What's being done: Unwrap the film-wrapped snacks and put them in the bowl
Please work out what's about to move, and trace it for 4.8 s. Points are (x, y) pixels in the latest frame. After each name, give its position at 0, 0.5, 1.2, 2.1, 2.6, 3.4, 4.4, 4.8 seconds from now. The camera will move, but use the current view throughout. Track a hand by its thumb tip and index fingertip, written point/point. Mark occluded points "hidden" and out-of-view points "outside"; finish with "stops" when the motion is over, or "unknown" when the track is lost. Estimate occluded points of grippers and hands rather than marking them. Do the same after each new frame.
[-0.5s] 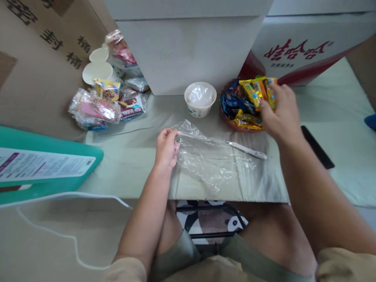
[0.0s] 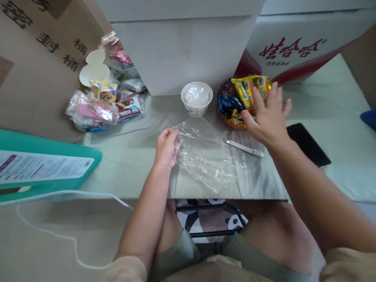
clear cling film (yellow snacks' wrap): (207, 157) (202, 147) (212, 151) (201, 160) (204, 167) (205, 150) (204, 155) (208, 152)
left hand: (180, 130)/(174, 134) (172, 135)/(167, 134) (189, 160)/(189, 149) (170, 141)/(166, 150) (180, 153)/(175, 149) (198, 151)/(198, 149) (189, 148)/(186, 148) (197, 153)/(192, 140)
right hand: (241, 114)/(250, 93) (208, 184)/(207, 185) (257, 160)/(257, 165) (234, 165)/(232, 155) (226, 165)/(228, 145) (208, 152)/(210, 150) (226, 151)/(220, 140) (211, 156)/(215, 154)

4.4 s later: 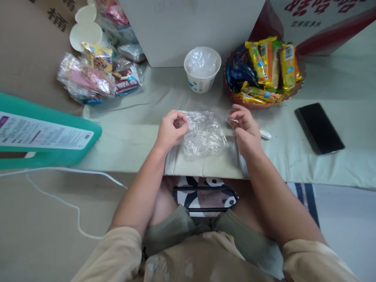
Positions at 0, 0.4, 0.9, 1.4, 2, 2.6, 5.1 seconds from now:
bunch of yellow snack packets: (271, 63) (271, 63) (271, 63) (271, 63) (271, 63) (271, 63) outside
clear cling film (yellow snacks' wrap): (204, 133) (209, 127) (209, 140) (213, 124) (182, 87) (204, 61) hidden
white paper cup with film scraps: (202, 68) (202, 68) (202, 68) (202, 68) (202, 68) (204, 59) hidden
brown bowl of snacks: (264, 78) (264, 78) (264, 78) (264, 78) (264, 78) (264, 78) outside
left hand: (189, 124)/(186, 125) (197, 128)/(192, 115) (192, 127)/(192, 135) (202, 125)/(200, 117) (180, 87)/(176, 90) (207, 82)/(204, 82) (294, 82)/(297, 82)
right hand: (229, 129)/(224, 117) (212, 132)/(216, 131) (235, 127)/(224, 140) (219, 128)/(226, 130) (223, 117)/(219, 121) (258, 109)/(257, 110) outside

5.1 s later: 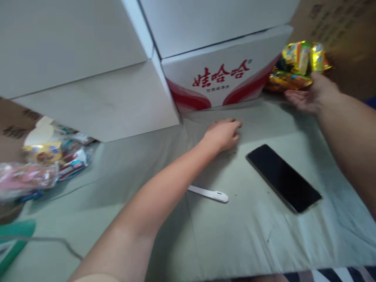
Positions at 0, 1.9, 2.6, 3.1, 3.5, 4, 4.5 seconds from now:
brown bowl of snacks: (295, 75) hidden (275, 85) stops
clear plastic bowl: hidden (30, 140) (86, 115) (157, 108) (217, 147) stops
blue snack packet: hidden hidden hidden (112, 176) (115, 182) (121, 206) (109, 202)
clear cling film (blue snack's wrap): hidden hidden hidden hidden (122, 179) (130, 200) (115, 197)
white utility knife: (206, 193) (206, 193) (206, 193) (206, 193) (206, 193) (195, 192) (186, 194)
left hand: (233, 134)/(239, 131) (48, 227)/(54, 224) (65, 216)/(62, 216) (111, 191)/(106, 189) (124, 186)/(109, 176) (125, 213)/(119, 197) (110, 213)/(103, 195)
right hand: (311, 76)/(293, 86) outside (64, 137)/(66, 143) (151, 138)/(146, 132) (209, 188)/(204, 171) (189, 204)/(190, 195) (182, 201)/(185, 195)

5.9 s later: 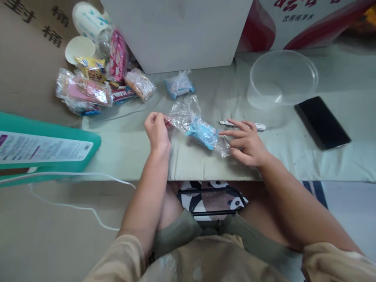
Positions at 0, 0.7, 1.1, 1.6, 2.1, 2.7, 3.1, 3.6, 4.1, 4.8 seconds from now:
blue snack packet: (203, 133) (195, 139) (193, 134) (208, 132) (203, 135) (275, 85) (276, 89) stops
clear cling film (blue snack's wrap): (187, 116) (193, 129) (200, 124) (218, 149) (205, 158) (216, 137) (208, 144) (203, 135) (207, 136) (204, 125)
left hand: (163, 112)/(162, 118) (185, 122)/(183, 126) (192, 116)/(189, 122) (216, 140)/(201, 135) (194, 134)/(189, 140) (177, 125)/(176, 127) (186, 128)/(182, 132) (158, 109)/(160, 116) (179, 129)/(178, 131) (167, 130)/(167, 126)
right hand: (230, 148)/(233, 155) (203, 149)/(203, 138) (203, 149)/(203, 143) (236, 131)/(241, 115) (202, 152)/(208, 126) (262, 103)/(286, 67) (229, 131)/(240, 117) (238, 124)/(242, 122) (239, 129)/(233, 123) (248, 130)/(245, 113)

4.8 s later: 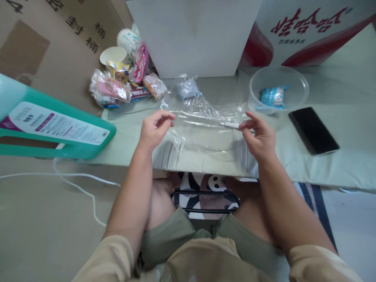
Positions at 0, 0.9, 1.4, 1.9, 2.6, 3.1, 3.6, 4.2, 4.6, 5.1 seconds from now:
clear cling film (blue snack's wrap): (204, 121) (196, 144) (203, 127) (208, 134) (204, 133) (176, 113) (169, 110) (190, 111) (228, 124) (215, 135)
white paper cup with blue print: (113, 56) (113, 56) (113, 56) (113, 56) (113, 56) (113, 56) (95, 37) (227, 92) stops
left hand: (174, 122)/(174, 119) (184, 116)/(182, 122) (196, 110)/(206, 121) (194, 128)/(198, 131) (198, 131)/(196, 121) (163, 120)/(168, 112) (162, 116)/(160, 109) (183, 116)/(179, 103) (216, 136)/(213, 131) (213, 125)/(211, 127)
right hand: (242, 129)/(241, 114) (231, 134)/(233, 119) (208, 129)/(206, 130) (213, 133)/(217, 137) (210, 131)/(219, 112) (139, 74)/(133, 70) (78, 1)/(107, 38) (228, 106)/(225, 93) (216, 128)/(220, 126) (221, 136)/(212, 136)

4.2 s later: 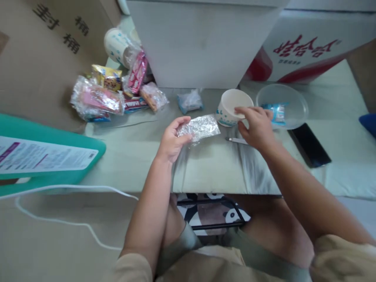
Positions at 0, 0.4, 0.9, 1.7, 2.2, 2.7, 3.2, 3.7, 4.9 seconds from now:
blue snack packet: (190, 101) (190, 101) (190, 101) (190, 101) (184, 113) (219, 142) (205, 127) (206, 129) (204, 151)
clear cling film (blue snack's wrap): (200, 128) (239, 142) (227, 154) hidden hidden (236, 113) stops
white utility knife: (238, 141) (238, 141) (238, 141) (238, 141) (238, 141) (238, 141) (246, 140) (226, 142) (251, 147)
left hand: (196, 136)/(189, 120) (233, 158)/(225, 150) (229, 146)/(224, 146) (199, 132)/(197, 132) (183, 126)/(181, 129) (225, 153)/(217, 137) (216, 136)/(197, 121) (214, 138)/(195, 124) (188, 130)/(187, 135)
right hand: (240, 124)/(238, 111) (230, 147)/(232, 145) (237, 157)/(228, 157) (230, 112)/(229, 112) (188, 127)/(181, 112) (214, 157)/(224, 138) (249, 144)/(245, 141) (228, 148)/(224, 155) (216, 160)/(209, 153)

